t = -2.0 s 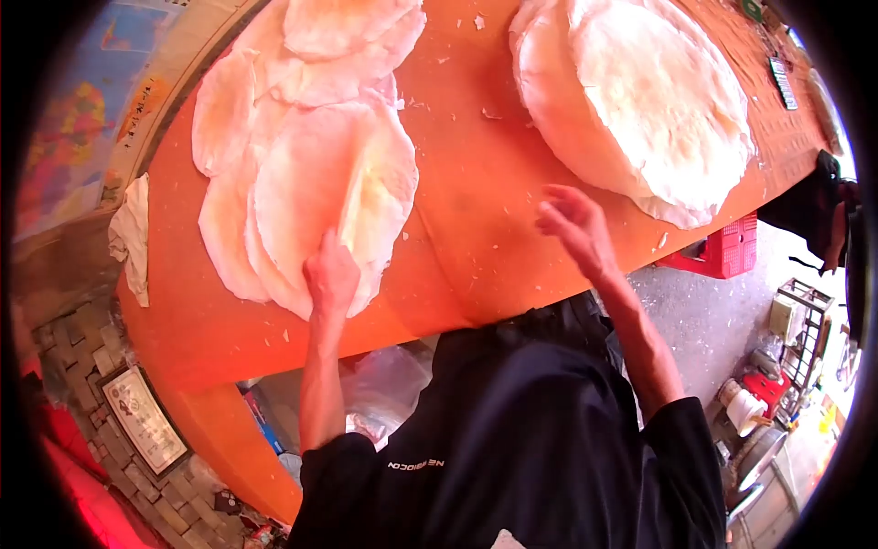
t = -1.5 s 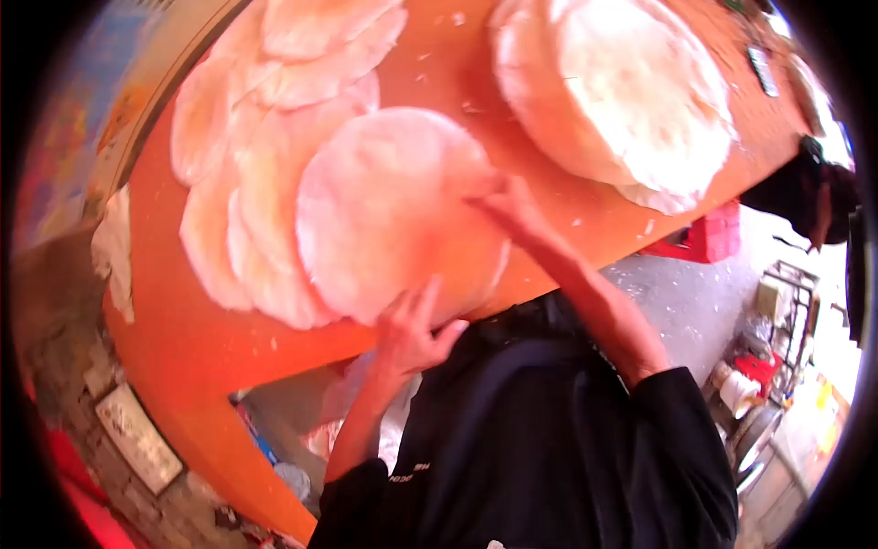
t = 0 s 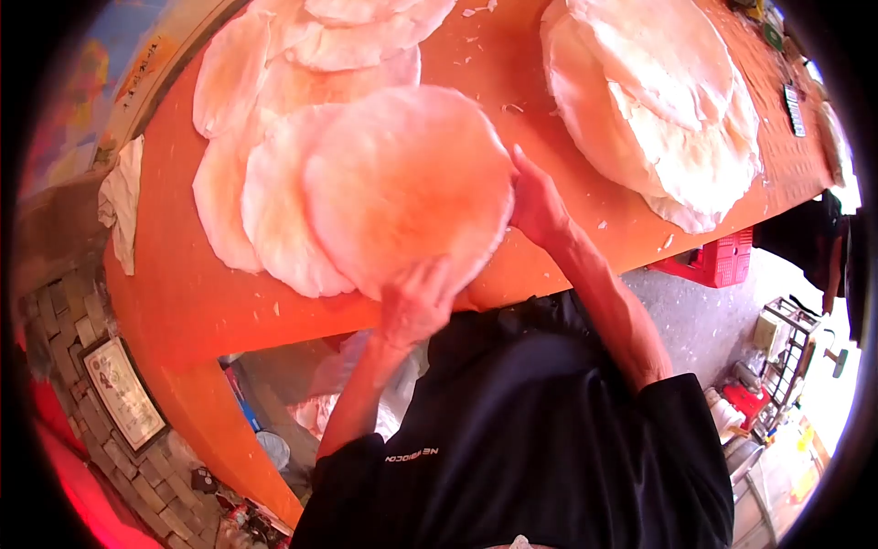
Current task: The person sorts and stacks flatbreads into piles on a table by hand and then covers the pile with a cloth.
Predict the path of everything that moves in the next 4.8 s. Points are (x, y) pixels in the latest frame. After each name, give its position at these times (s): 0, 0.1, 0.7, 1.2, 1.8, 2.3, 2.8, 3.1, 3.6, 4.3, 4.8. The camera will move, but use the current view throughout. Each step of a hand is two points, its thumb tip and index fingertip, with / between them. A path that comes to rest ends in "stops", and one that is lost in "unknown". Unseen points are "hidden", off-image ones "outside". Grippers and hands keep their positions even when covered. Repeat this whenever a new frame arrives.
round white flatbread: (407, 189) (414, 201) (588, 132) (805, 166) (805, 166) hidden hidden hidden hidden hidden hidden
round white flatbread: (285, 206) (285, 206) (334, 192) (349, 169) (555, 176) (714, 128) (667, 103) (651, 98) stops
round white flatbread: (219, 206) (219, 206) (219, 206) (219, 206) (219, 206) (219, 206) (219, 206) (219, 206) (238, 181) (237, 186) (293, 192)
left hand: (439, 278)/(441, 257) (458, 297)/(449, 263) (374, 252)/(362, 231) (339, 236)/(339, 220) (517, 268)/(528, 238) (564, 244)/(550, 197) (465, 192)/(448, 161) (365, 173)/(343, 151) (303, 178)/(282, 159) (281, 184)/(273, 185) (358, 223)/(350, 230)
right hand: (510, 156)/(480, 171) (499, 163)/(477, 164) (609, 104)/(604, 84) (773, 163)/(782, 177) (554, 171)/(546, 172) (758, 135)/(750, 123) (644, 117)/(673, 97) (639, 119)/(668, 97) (640, 119)/(666, 95) (560, 191)/(563, 167) (480, 161)/(459, 186)

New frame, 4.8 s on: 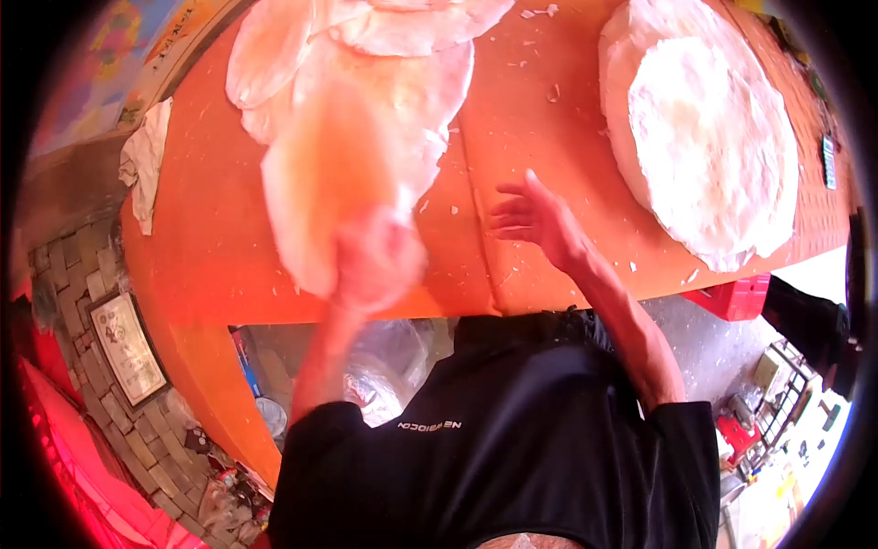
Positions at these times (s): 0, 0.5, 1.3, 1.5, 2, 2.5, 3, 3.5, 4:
round white flatbread: (333, 185) (478, 172) (726, 78) (726, 78) (726, 78) (726, 78) (726, 78) hidden hidden
round white flatbread: (412, 85) (412, 85) (412, 85) (412, 85) (412, 85) (372, 100) (432, 125) (660, 81) (710, 104)
round white flatbread: (379, 196) (379, 196) (379, 196) (379, 196) (379, 196) (360, 189) (318, 187) (365, 142) (362, 147)
left hand: (399, 225)/(389, 231) (470, 273)/(462, 260) (422, 184)/(406, 155) (431, 189)/(417, 155) (320, 207)/(299, 196) (295, 206)/(296, 208) (302, 205)/(296, 202) (295, 203)/(297, 201) (305, 201)/(300, 192)
right hand: (529, 178)/(502, 196) (531, 149)/(524, 140) (719, 185)/(713, 178) (602, 184)/(593, 179) (529, 139)/(519, 144) (437, 73)/(440, 89) (508, 121)/(506, 135) (783, 101)/(772, 97) (643, 206)/(641, 195)

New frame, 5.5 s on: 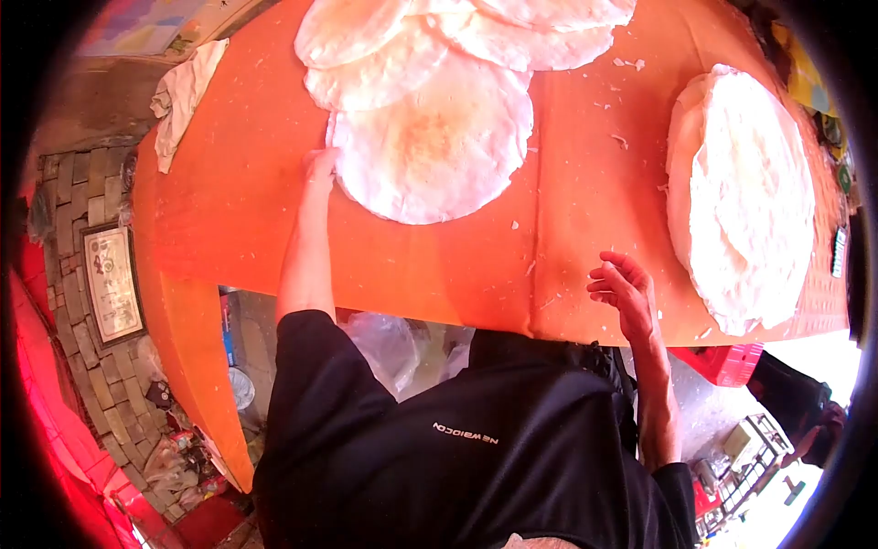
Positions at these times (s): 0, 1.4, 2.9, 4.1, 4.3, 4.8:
round white flatbread: (429, 141) (559, 265) (799, 223) (793, 202) (793, 202) hidden
round white flatbread: (556, 11) (556, 11) (556, 11) (605, 26) (607, 147) (722, 163)
left hand: (340, 149)/(334, 153) (352, 259)/(299, 168) (686, 229)/(675, 219) (611, 73)/(602, 71) (625, 237)/(622, 232) (611, 141)/(598, 124)
right hand: (606, 264)/(601, 257) (574, 230)/(524, 246) (775, 237)/(795, 224) (764, 200)/(746, 193) (711, 182)/(675, 182) (812, 200)/(811, 186)

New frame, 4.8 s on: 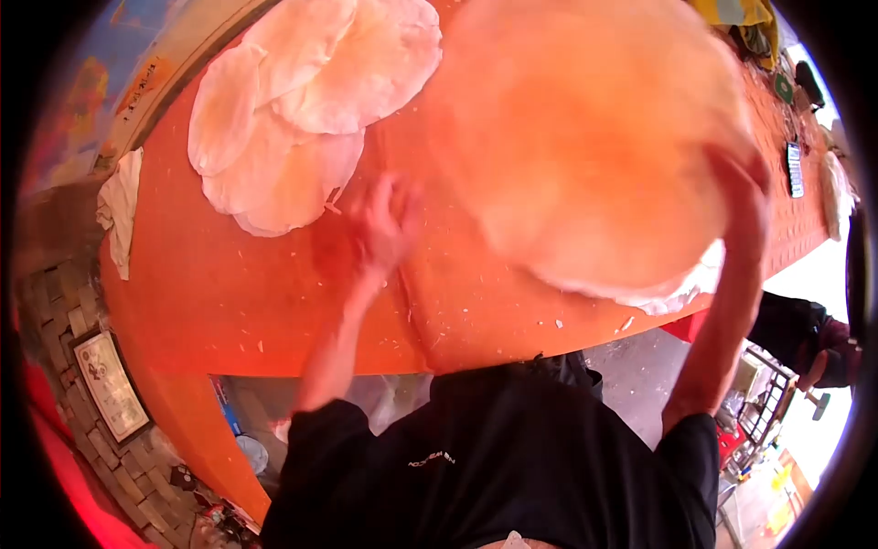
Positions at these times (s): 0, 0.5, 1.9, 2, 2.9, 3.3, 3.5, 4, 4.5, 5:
round white flatbread: (590, 144) (660, 136) hidden hidden hidden hidden hidden hidden hidden hidden
round white flatbread: (370, 71) (368, 65) (660, 126) (650, 149) (650, 149) (650, 149) (650, 149) hidden hidden hidden
round white flatbread: hidden hidden (350, 72) (350, 72) (301, 63) (422, 175) (428, 180) (684, 134) (712, 186) (730, 202)
round white flatbread: (299, 41) (299, 41) (299, 41) (299, 41) (300, 144) (308, 209) (311, 211) (401, 189) (416, 183) (492, 240)
round white flatbread: (285, 178) (285, 178) (292, 187) (293, 185) (248, 166) (357, 308) (361, 312) (350, 288) stops
left hand: (418, 193)/(401, 181) (374, 108)/(370, 99) (357, 177)/(339, 163) (354, 167)/(335, 151) (263, 175)/(263, 174) (404, 326)/(402, 328) (409, 331)/(408, 331) (426, 319)/(417, 303) (438, 272)/(438, 258) (509, 330)/(511, 323)
right hand: (713, 155)/(710, 134) (692, 240)/(709, 218) (763, 208)/(777, 198) (750, 228)/(767, 216) (516, 228)/(521, 209) (516, 159)/(479, 155) (480, 188)/(476, 177) (777, 186)/(779, 173) (746, 266)/(749, 264) (577, 264)/(562, 249)

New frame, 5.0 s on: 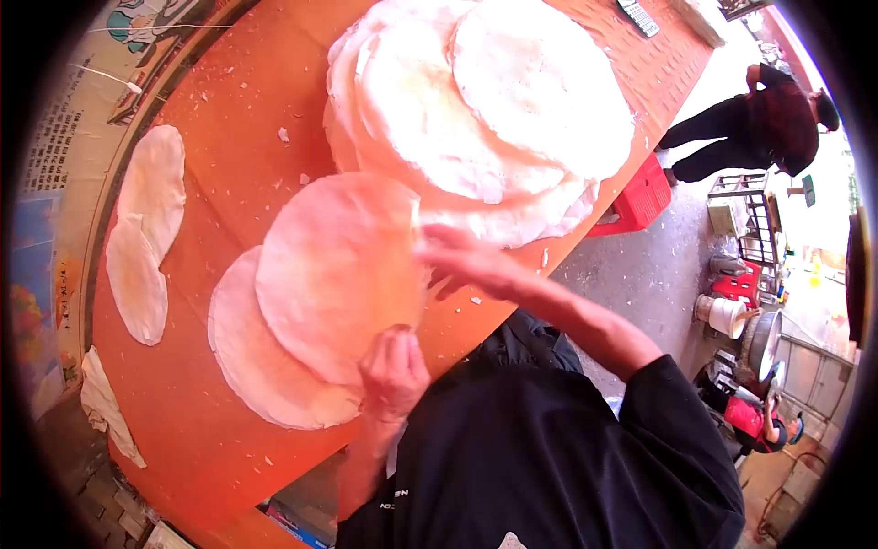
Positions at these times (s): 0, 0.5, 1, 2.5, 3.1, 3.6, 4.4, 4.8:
round white flatbread: (343, 274) (346, 279) (346, 136) hidden hidden hidden hidden hidden
round white flatbread: (268, 364) (268, 364) (288, 347) (423, 103) (414, 128) stops
round white flatbread: (155, 181) (155, 181) (155, 181) (155, 181) (155, 181) (155, 181) (142, 200) (283, 244)
small round white flatbread: (137, 281) (137, 281) (137, 281) (137, 281) (137, 281) (137, 281) (130, 278) (218, 324)
left hand: (410, 338)/(408, 331) (422, 331)/(405, 314) (376, 366)/(367, 360) (359, 360)/(326, 340) (360, 328)/(333, 306) (203, 257)/(186, 248) (138, 263)/(136, 257) (260, 375)/(248, 350)
right hand: (414, 249)/(413, 240) (396, 252)/(389, 194) outside (550, 90)/(580, 73) (424, 146)/(433, 105) unknown

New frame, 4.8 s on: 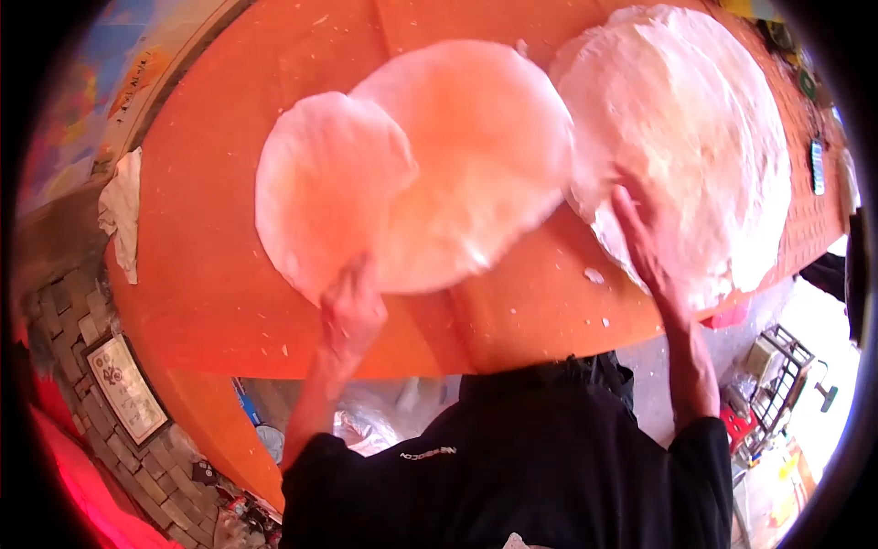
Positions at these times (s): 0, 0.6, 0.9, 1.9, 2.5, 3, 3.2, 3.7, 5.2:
round white flatbread: (473, 158) (585, 166) (726, 152) (726, 183) stops
small round white flatbread: (329, 195) (349, 236) (336, 220) (747, 98) (718, 82) (694, 70) stops
left hand: (363, 283)/(367, 250) (408, 310)/(398, 280) (364, 276)/(364, 263) (756, 164)/(750, 134) unknown
right hand: (608, 190)/(614, 169) (707, 229)/(760, 177) (783, 253)/(794, 246) (768, 259)/(780, 262) (769, 261)/(780, 262) (769, 261)/(779, 262) (769, 267)/(780, 263) (815, 221)/(823, 216) (806, 201)/(817, 201)

